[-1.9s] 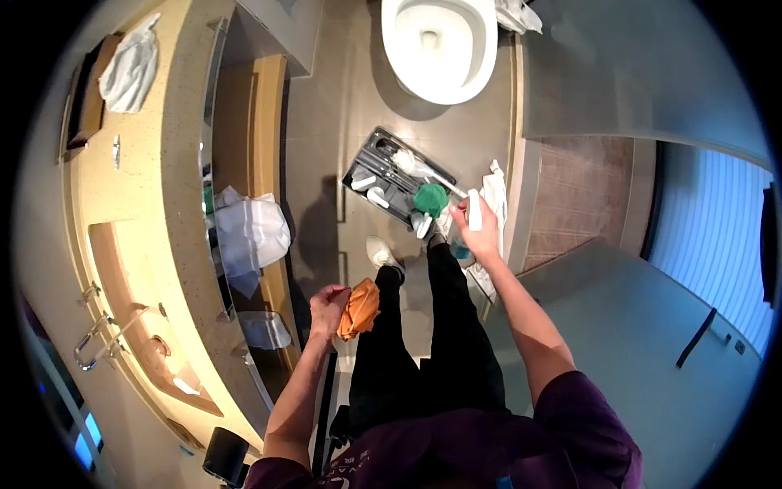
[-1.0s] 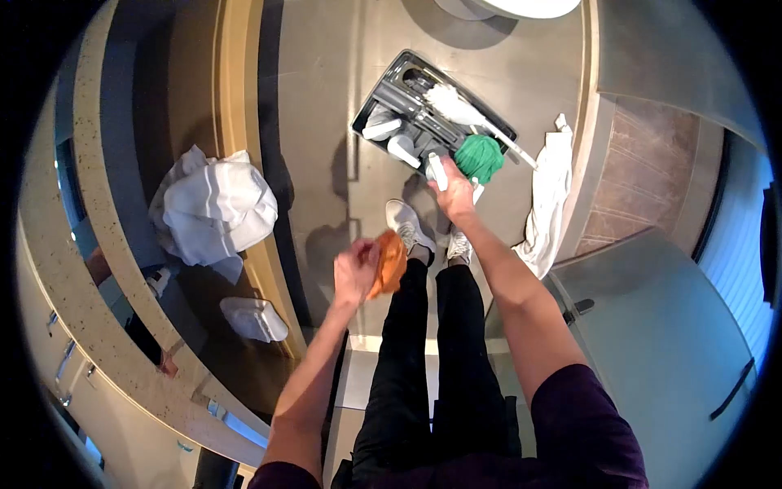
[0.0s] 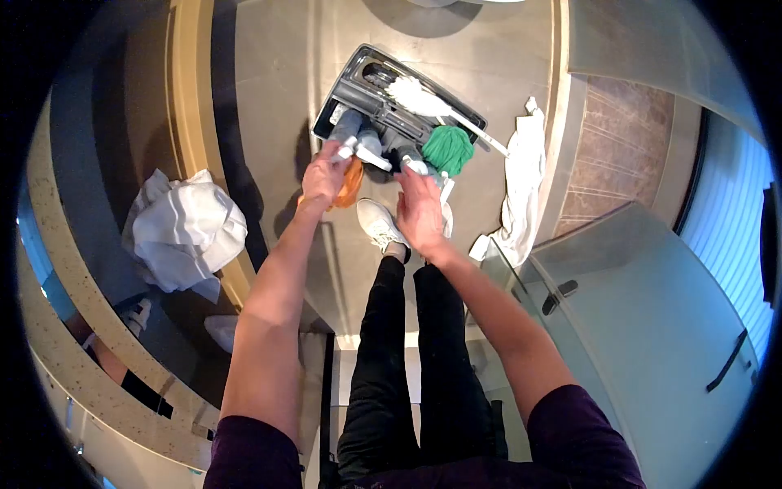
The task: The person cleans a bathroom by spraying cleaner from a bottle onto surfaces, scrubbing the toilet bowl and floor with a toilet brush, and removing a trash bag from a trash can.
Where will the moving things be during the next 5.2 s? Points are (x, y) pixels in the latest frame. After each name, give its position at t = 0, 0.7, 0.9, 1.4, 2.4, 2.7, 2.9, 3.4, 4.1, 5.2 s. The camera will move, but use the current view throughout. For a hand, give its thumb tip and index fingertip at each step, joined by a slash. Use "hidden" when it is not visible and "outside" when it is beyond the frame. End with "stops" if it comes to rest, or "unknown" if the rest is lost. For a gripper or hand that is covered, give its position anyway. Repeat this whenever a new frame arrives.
orange cloth: (348, 183) (340, 179) (339, 178) (342, 177) (395, 359) outside outside outside outside outside
spray bottle with green label: (371, 147) (365, 147) (366, 145) (375, 142) (366, 315) outside outside outside outside hidden
translucent grey spray bottle: (346, 131) (331, 132) (329, 133) (334, 133) (338, 139) stops
left hand: (348, 159)/(338, 144) (322, 147)/(313, 148) (322, 148)/(313, 149) (321, 151)/(318, 150) (399, 334)/(355, 293) outside outside outside outside outside
right hand: (405, 196)/(400, 175) (384, 178)/(368, 171) (386, 182)/(378, 180) (389, 166)/(376, 156) (384, 419)/(373, 365) outside outside outside outside/(125, 483) unknown

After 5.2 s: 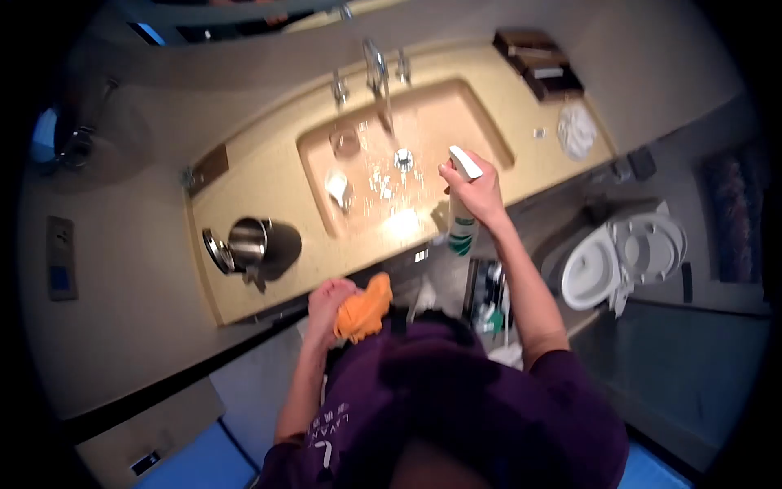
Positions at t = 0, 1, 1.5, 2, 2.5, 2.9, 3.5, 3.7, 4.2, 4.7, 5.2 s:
orange cloth: (363, 308) (372, 322) (348, 326) (300, 332) (266, 297) (255, 285) (251, 288) (275, 318) (466, 311) (578, 370) (616, 401)
spray bottle with green label: (462, 214) (555, 299) (451, 255) (399, 178) (396, 251) (439, 286) (477, 336) (471, 356) (521, 405) (570, 426) (628, 443)
left hand: (347, 286)/(350, 285) (362, 297)/(362, 298) (333, 307)/(334, 307) (280, 323)/(282, 324) (258, 283)/(224, 268) (244, 267)/(232, 257) (244, 263)/(240, 255) (278, 289)/(275, 289) (478, 293)/(480, 293) (593, 366)/(586, 361) (625, 398)/(617, 397)
right hand: (443, 169)/(449, 169) (563, 266)/(564, 271) (417, 223)/(425, 221) (356, 145)/(368, 149) (369, 225)/(376, 224) (413, 268)/(421, 264) (462, 323)/(469, 318) (465, 353)/(473, 348) (532, 386)/(535, 388) (587, 419)/(586, 421) (640, 440)/(637, 442)

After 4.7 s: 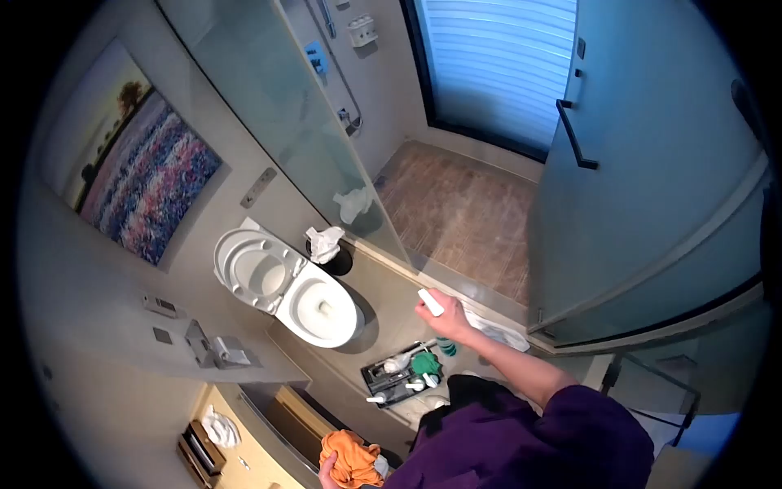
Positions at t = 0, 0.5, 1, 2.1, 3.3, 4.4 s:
orange cloth: (352, 458) (362, 339) (343, 318) (348, 315) (328, 289) (356, 436)
spray bottle with green label: (441, 325) (415, 186) (356, 100) (391, 139) (352, 23) (399, 324)
left hand: (336, 449)/(343, 438) (353, 315)/(363, 313) (333, 291)/(343, 291) (340, 293)/(347, 293) (324, 285)/(328, 278) (339, 427)/(343, 422)
right hand: (418, 310)/(424, 303) (400, 159)/(407, 158) (338, 64)/(346, 65) (369, 108)/(375, 108) outside (410, 314)/(423, 309)

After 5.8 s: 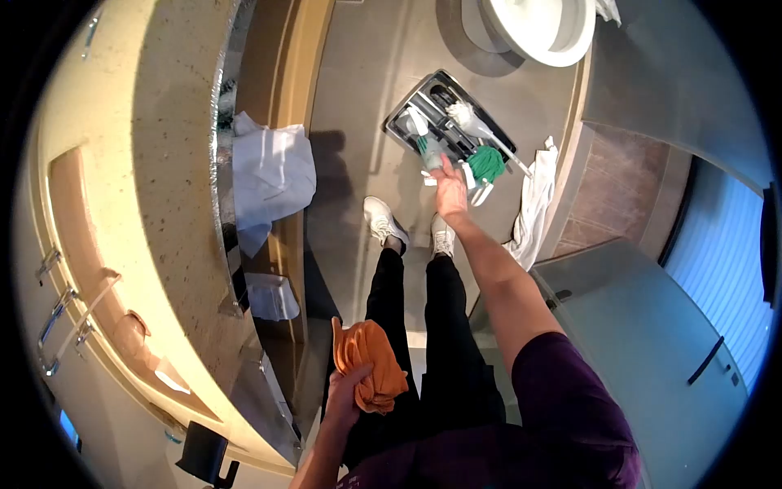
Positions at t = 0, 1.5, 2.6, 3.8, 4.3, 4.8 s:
orange cloth: (370, 363) (416, 391) (235, 441) stops
steel electric kettle: (203, 452) (203, 452) (203, 452) (180, 479) outside (398, 468)
left hand: (369, 365)/(367, 355) (394, 450)/(390, 423) outside outside outside outside/(381, 485)
right hand: (439, 185)/(431, 174) (409, 436)/(388, 409) (238, 471)/(224, 466) (244, 451)/(243, 446) (413, 429)/(408, 421) (511, 362)/(499, 356)

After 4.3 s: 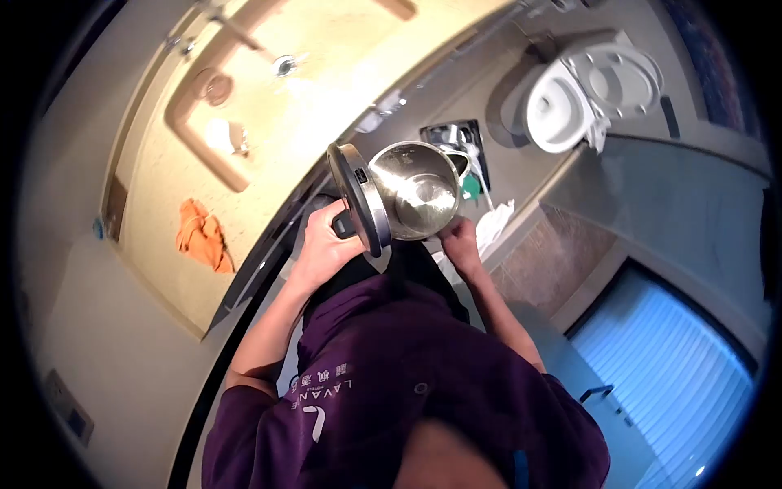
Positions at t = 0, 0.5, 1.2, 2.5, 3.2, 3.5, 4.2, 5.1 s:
translucent grey spray bottle: (445, 136) (445, 136) (445, 136) (445, 136) (467, 130) (535, 158) (515, 202) (495, 227)
steel electric kettle: (411, 191) (469, 177) (436, 196) (400, 182) (389, 185) (422, 170) (461, 134) (387, 152)
left hand: (377, 236)/(374, 213) (459, 212)/(448, 200) (442, 217)/(420, 216) (404, 202)/(397, 200) (395, 210)/(389, 207) (423, 204)/(422, 193) (442, 186)/(440, 171) (375, 222)/(370, 207)
right hand: (436, 224)/(433, 221) (482, 234)/(477, 227) (474, 217)/(470, 215) (452, 155)/(458, 154) (466, 141)/(473, 134) (540, 175)/(558, 167) (530, 209)/(543, 190) (488, 236)/(496, 213)

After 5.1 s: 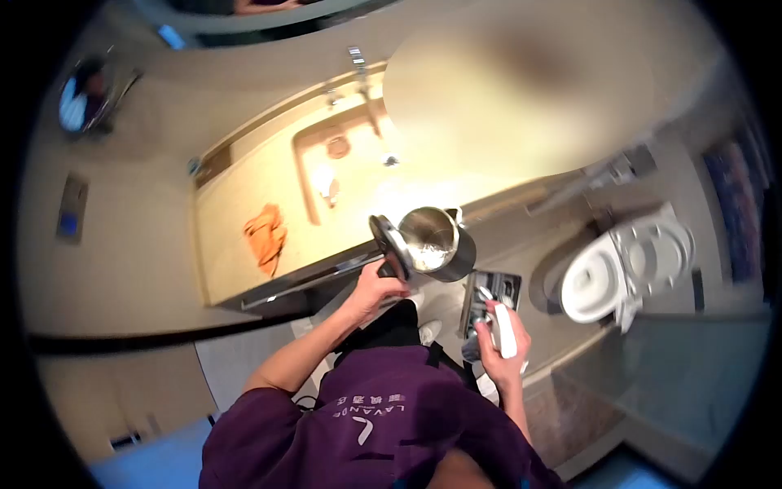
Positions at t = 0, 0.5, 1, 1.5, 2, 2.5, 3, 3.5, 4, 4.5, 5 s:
translucent grey spray bottle: (491, 336) (487, 306) (502, 311) (503, 313) (494, 283) stops
steel electric kettle: (433, 243) (199, 239) (199, 238) (199, 238) hidden hidden hidden hidden hidden hidden hidden
white toilet brush: (507, 321) (507, 321) (507, 321) (507, 321) (507, 321) (507, 321) (498, 340) (514, 329) (524, 319) (535, 369) (538, 395)
left hand: (402, 285)/(403, 273) (211, 254)/(208, 260) (214, 259)/(218, 262) (401, 290)/(403, 287) (415, 325)/(412, 308) (428, 324)/(426, 305) (430, 322)/(428, 305) (444, 320)/(448, 306) (549, 334)/(544, 329) (512, 374)/(504, 375) (503, 324)/(512, 320)
right hand: (479, 325)/(491, 308) (474, 293)/(481, 276) (507, 301)/(512, 308) (508, 316)/(516, 318) (497, 282)/(501, 282) (500, 338)/(506, 336) (495, 351)/(498, 350) (488, 353)/(489, 348) (486, 333)/(488, 331) (518, 383)/(521, 383) (515, 407)/(517, 399)

